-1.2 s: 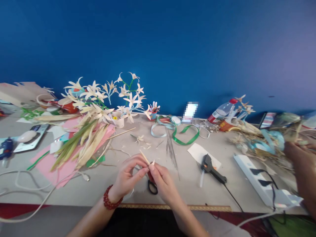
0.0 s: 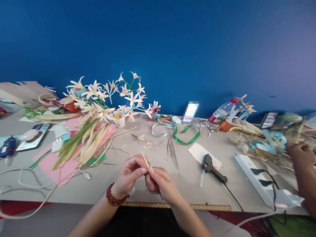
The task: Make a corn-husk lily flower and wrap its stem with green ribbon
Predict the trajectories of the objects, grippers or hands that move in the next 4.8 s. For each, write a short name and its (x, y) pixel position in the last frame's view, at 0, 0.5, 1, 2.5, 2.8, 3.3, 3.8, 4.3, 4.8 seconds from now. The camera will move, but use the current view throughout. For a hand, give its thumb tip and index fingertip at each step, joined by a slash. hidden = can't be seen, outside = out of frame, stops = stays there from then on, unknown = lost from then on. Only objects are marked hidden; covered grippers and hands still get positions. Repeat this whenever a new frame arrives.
thin wooden stick: (151, 171) (155, 170) (175, 166) (154, 165) (150, 172) (157, 184) (149, 171) (162, 167) (163, 170)
small corn-husk petal: (149, 169) (147, 163) (142, 158) (149, 169) (152, 170) (151, 180) (148, 168) (151, 171) (149, 164)
left hand: (145, 169)/(146, 171) (141, 164)/(140, 166) (137, 160)/(136, 163) (145, 170)/(145, 172) (146, 173)/(148, 173) (145, 175)/(146, 178) (145, 171)/(146, 174) (146, 171)/(146, 173) (148, 168)/(148, 165)
right hand: (150, 167)/(154, 186) (156, 162)/(153, 176) (174, 162)/(173, 179) (155, 166)/(152, 176) (149, 172)/(151, 186) (162, 177)/(169, 197) (146, 169)/(152, 189) (154, 170)/(153, 168) (153, 166)/(153, 169)

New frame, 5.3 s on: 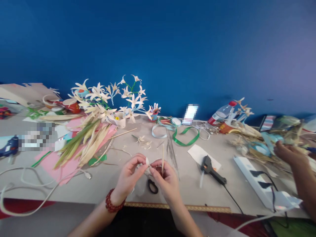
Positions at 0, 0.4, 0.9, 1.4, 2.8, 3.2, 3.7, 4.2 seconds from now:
thin wooden stick: (163, 167) (163, 168) (166, 168) (163, 164) (157, 159) (164, 162) (170, 157) (173, 174)
small corn-husk petal: (148, 163) (151, 163) (153, 166) (153, 170) (153, 171) (150, 174) (144, 147) hidden
left hand: (146, 164)/(147, 167) (148, 168)/(149, 170) (150, 172)/(150, 173) (150, 172)/(148, 176) (149, 175)/(147, 177) (147, 175)/(145, 178) (141, 149)/(142, 151) (150, 140)/(150, 142)
right hand: (152, 167)/(152, 168) (152, 167)/(154, 169) (154, 170)/(156, 171) (152, 175)/(155, 173) (151, 177)/(152, 174) (158, 164)/(157, 164) (163, 158)/(164, 161) (165, 169)/(165, 175)

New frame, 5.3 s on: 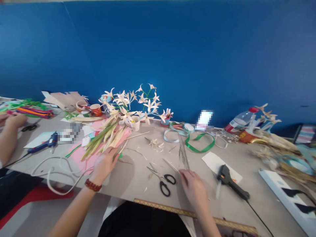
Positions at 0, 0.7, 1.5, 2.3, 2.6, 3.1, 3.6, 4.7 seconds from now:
long pale corn-husk strip: (122, 148) (123, 155) (142, 170) (141, 155) (142, 158) (145, 160) (137, 159) (137, 156)
left hand: (118, 154)/(119, 151) (122, 158)/(121, 161) (143, 173)/(142, 174) (144, 160)/(144, 160) (143, 156)/(144, 162) (145, 159)/(146, 165) (123, 159)/(120, 165) (145, 162)/(145, 164)
right hand: (182, 174)/(179, 173) (170, 173)/(167, 172) (153, 182)/(153, 187) (155, 160)/(153, 162) (151, 167)/(149, 167) (152, 168)/(153, 171) (150, 171)/(150, 173) (166, 186)/(164, 183)

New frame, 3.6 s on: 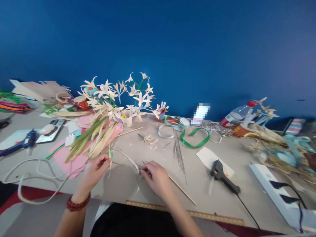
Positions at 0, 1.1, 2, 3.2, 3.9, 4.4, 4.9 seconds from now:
long pale corn-husk strip: (128, 159) (127, 157) (122, 155) (122, 155) (146, 157) (139, 154) (141, 150)
black-handled scissors: (151, 175) (155, 178) (156, 176) (144, 165) (156, 166) (153, 165) (145, 177)
left hand: (112, 160)/(109, 166) (137, 164)/(136, 165) (130, 158)/(130, 157) (130, 163)/(130, 163) (146, 171)/(145, 174) (138, 165)/(139, 169) (139, 164)/(139, 167)
right hand: (143, 171)/(143, 173) (159, 185)/(158, 182) (155, 182)/(159, 182) (138, 175)/(145, 172) (147, 175)/(155, 170) (149, 172)/(155, 172) (147, 182)/(150, 173)

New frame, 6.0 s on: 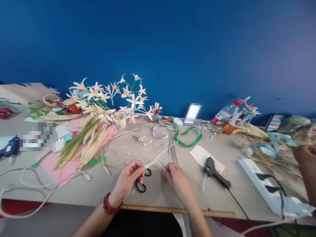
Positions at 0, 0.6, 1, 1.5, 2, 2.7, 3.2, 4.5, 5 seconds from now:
thin wooden stick: (174, 178) (154, 177) (155, 186) (162, 188) (152, 184) (157, 190) (157, 190) (159, 186) (155, 178)
long pale corn-husk strip: (155, 161) (162, 171) (153, 173) (153, 175) (154, 171) (149, 176) (149, 175) (154, 172) (145, 175)
left hand: (144, 166)/(143, 171) (150, 172)/(148, 174) (147, 174)/(146, 177) (143, 171)/(142, 175) (146, 175)/(145, 179) (143, 173)/(141, 176) (143, 172)/(142, 175) (142, 172)/(140, 175) (136, 185)/(138, 182)
right hand: (167, 170)/(166, 172) (150, 171)/(150, 187) (152, 171)/(152, 190) (160, 170)/(160, 189) (150, 172)/(152, 192) (155, 172)/(158, 191) (154, 172)/(157, 190) (158, 169)/(157, 187) (152, 189)/(151, 189)

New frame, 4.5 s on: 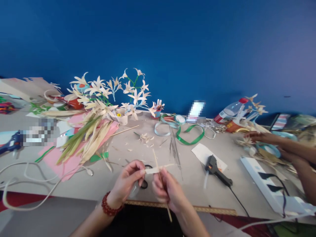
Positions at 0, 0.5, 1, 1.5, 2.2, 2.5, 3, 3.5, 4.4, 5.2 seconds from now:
thin wooden stick: (162, 184) (158, 175) (158, 168) (155, 170) (152, 177) (162, 192) (154, 177) (155, 178) (159, 192) (178, 176)
long pale corn-husk strip: (157, 170) (148, 172) (146, 176) (148, 173) (149, 174) (152, 176) (153, 171) (152, 170) (151, 179) (155, 169)
left hand: (145, 169)/(142, 172) (139, 182)/(142, 179) (138, 173)/(140, 167) (143, 179)/(146, 176) (146, 175)/(148, 181) (147, 177)/(148, 183) (150, 177)/(152, 181) (146, 173)/(147, 178) (148, 181)/(150, 185) (140, 168)/(144, 163)
right hand: (161, 167)/(160, 185) (154, 186)/(154, 186) (151, 176)/(153, 178) (149, 175)/(150, 179) (150, 171)/(156, 189) (158, 173)/(166, 192) (151, 172)/(156, 191) (157, 172)/(160, 189) (156, 176)/(164, 196) (165, 175)/(165, 176)

